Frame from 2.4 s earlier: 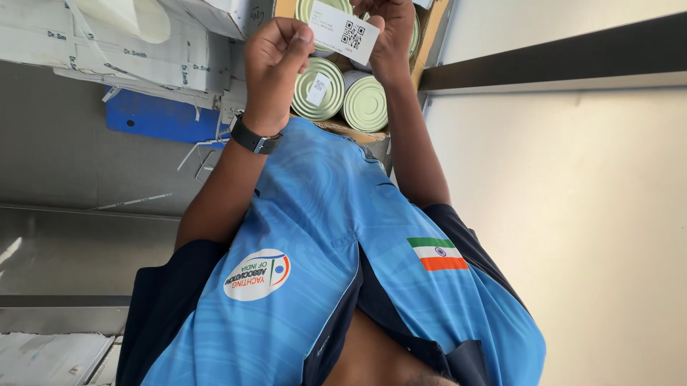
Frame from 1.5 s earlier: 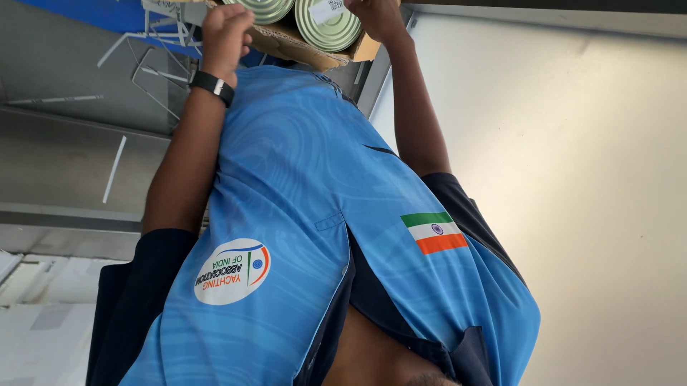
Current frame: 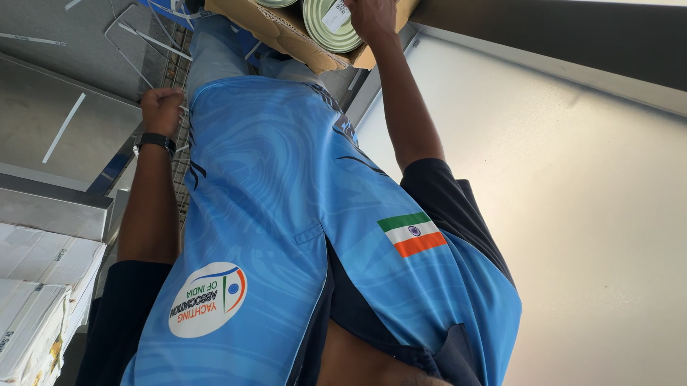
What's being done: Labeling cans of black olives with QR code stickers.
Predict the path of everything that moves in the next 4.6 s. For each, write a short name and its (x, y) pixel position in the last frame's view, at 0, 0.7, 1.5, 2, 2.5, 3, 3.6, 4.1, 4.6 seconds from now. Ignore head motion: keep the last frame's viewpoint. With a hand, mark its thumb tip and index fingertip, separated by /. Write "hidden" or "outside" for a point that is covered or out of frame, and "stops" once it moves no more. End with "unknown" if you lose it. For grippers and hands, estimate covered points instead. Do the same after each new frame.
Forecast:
white QR code sticker: (336, 15) (336, 22) (352, 65) stops
left hand: (181, 90)/(172, 91) (179, 102)/(169, 97) (180, 103)/(169, 97) (186, 106)/(177, 103) (195, 106)/(183, 98) (186, 115)/(171, 108) (185, 117)/(171, 108) (185, 115)/(169, 105) (187, 124)/(172, 117)
right hand: (347, 2)/outside (345, 9)/outside outside/(374, 4) (361, 13)/(391, 3) (351, 37)/(389, 24) (342, 43)/(391, 29) (338, 54)/(387, 25) (362, 30)/(412, 11) (323, 73)/(357, 45)

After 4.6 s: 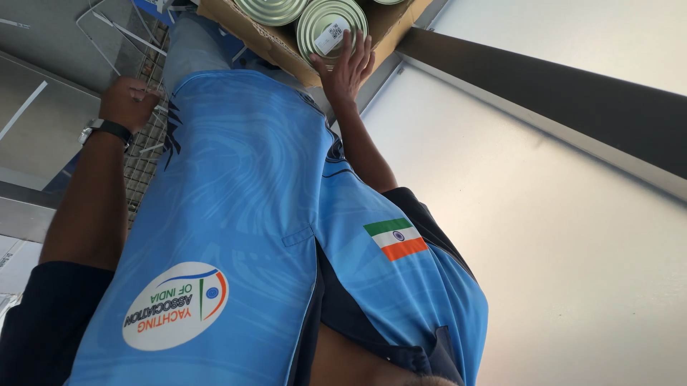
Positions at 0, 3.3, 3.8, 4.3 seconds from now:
open cardboard box of cans: (306, 34) hidden hidden outside
left hand: (160, 96)/(143, 87) (154, 97)/(144, 96) (134, 91)/(126, 85) (138, 102)/(130, 96)

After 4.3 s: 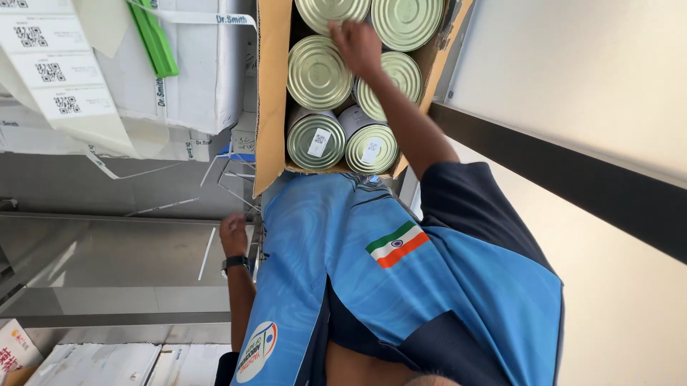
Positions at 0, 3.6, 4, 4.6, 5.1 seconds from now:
open cardboard box of cans: (354, 75) (336, 57) (337, 57) (339, 57) (348, 57)
left hand: (244, 218)/(239, 215) (230, 224)/(205, 221) (240, 226)/(226, 223) (237, 228)/(226, 226) (259, 222)/(251, 224)
right hand: (326, 51)/(337, 69) outside unknown

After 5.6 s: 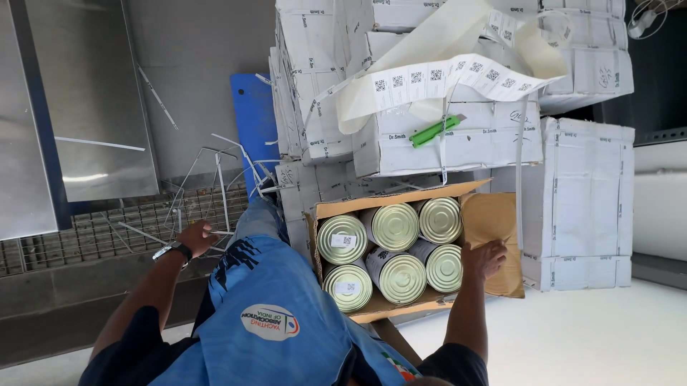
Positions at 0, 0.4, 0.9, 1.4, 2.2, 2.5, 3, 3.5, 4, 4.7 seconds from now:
white QR code sticker: (381, 91) (381, 91) hidden hidden (381, 124) (402, 129) (400, 129) (392, 136) (423, 159) (398, 155)
long strip of QR code labels: (456, 73) (456, 73) (456, 73) (456, 73) (450, 43) (452, 36) (437, 49) (437, 62) (441, 72) (436, 47)
open cardboard box of cans: (403, 253) (402, 253) (407, 261) (407, 233) stops
left hand: (219, 236)/(209, 227) (210, 242)/(199, 233) (223, 234)/(216, 225) (235, 216)/(232, 210) (370, 116)/(375, 107) (376, 120)/(384, 116) (375, 122)/(382, 120) (372, 120)/(377, 117) (363, 114)/(366, 108) (371, 106)/(381, 131)
right hand: (469, 245)/(506, 240) (467, 254)/(506, 239) (476, 252)/(494, 255) (461, 181)/(464, 189) (371, 121)/(384, 113) (379, 123)/(388, 116) (386, 127)/(385, 123) (385, 123)/(381, 123) (423, 139)/(419, 138) (404, 142)/(410, 142)

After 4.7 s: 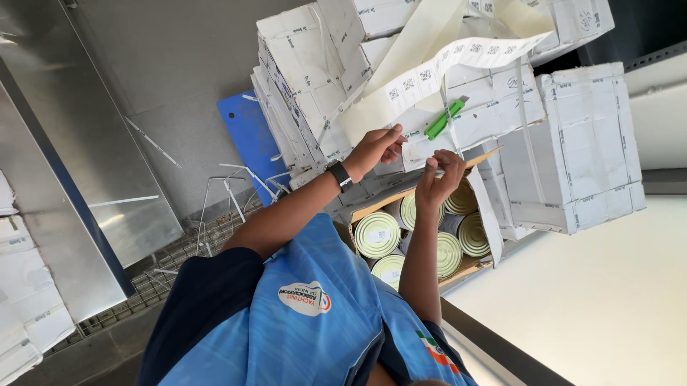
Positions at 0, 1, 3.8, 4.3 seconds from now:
white QR code sticker: (419, 155) (426, 183) hidden (445, 217)
left hand: (394, 125)/(405, 145) (394, 181)/(396, 170) (352, 223)/(349, 209) (357, 225)/(354, 211)
right hand: (435, 156)/(439, 153) (412, 188)/(409, 196) unknown

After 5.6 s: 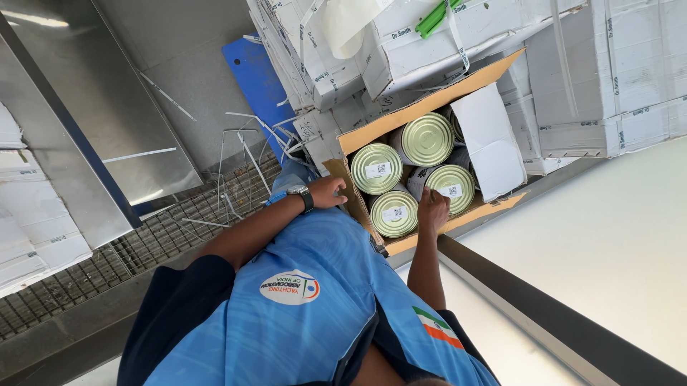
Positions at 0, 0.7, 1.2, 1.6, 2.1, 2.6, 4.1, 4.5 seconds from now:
left hand: (345, 201)/(342, 187) (347, 204)/(346, 190) (347, 213)/(346, 200) (346, 213)/(344, 199) (347, 212)/(346, 199) (346, 212)/(345, 199) (341, 183)/(336, 176) (325, 163)/(316, 162)
right hand: (426, 188)/(431, 191) (427, 194)/(451, 193) (415, 193)/(438, 191) (431, 192)/(454, 186) (445, 204)/(448, 193) (433, 218)/(434, 200) (323, 160)/(344, 175) (305, 175)/(328, 182)

